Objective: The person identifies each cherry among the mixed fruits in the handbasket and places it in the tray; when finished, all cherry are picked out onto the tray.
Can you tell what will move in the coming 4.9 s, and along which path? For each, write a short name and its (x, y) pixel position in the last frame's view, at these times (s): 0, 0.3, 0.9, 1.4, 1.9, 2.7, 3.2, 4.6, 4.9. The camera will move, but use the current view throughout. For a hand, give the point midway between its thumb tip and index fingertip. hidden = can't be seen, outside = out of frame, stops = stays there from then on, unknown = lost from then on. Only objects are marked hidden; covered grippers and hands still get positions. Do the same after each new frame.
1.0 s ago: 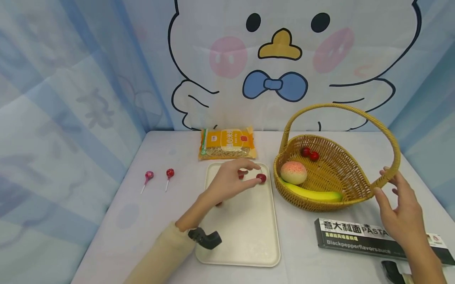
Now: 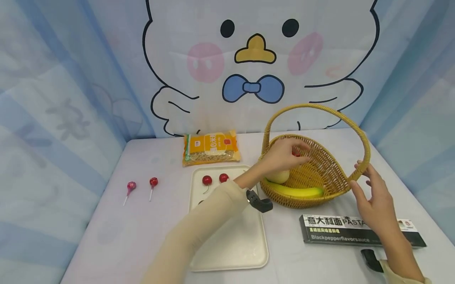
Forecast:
red cherry: hidden hidden hidden hidden hidden hidden (300, 157) (236, 178) (225, 185)
left hand: (310, 155) (314, 149) (312, 148) (308, 153) (301, 159) (308, 156) (306, 160) (245, 179) (234, 187)

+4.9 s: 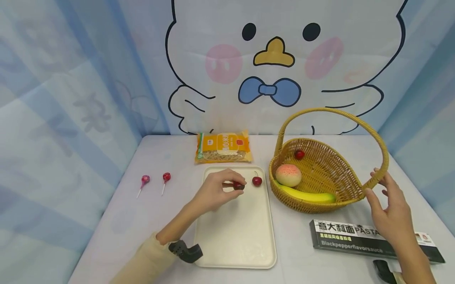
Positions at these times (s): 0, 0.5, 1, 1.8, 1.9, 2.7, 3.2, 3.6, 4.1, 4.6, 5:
red cherry: (238, 186) (233, 199) (232, 203) stops
left hand: (246, 188) (241, 202) (241, 206) (270, 183) (273, 180) (300, 167) (310, 164) (318, 159) (323, 154) (322, 147) (320, 143)

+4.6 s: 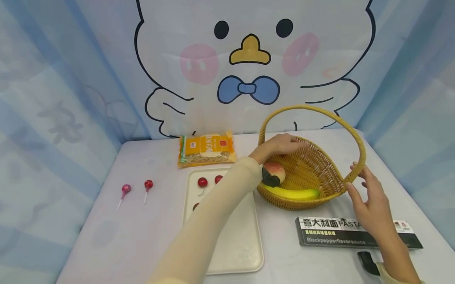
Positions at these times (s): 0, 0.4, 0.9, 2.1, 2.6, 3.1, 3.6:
red cherry: (282, 153) (282, 153) (282, 153) (293, 151) (284, 158) (266, 170) (244, 179)
left hand: (304, 143) (302, 139) (301, 143) (299, 156) (291, 162) (271, 173) (250, 183)

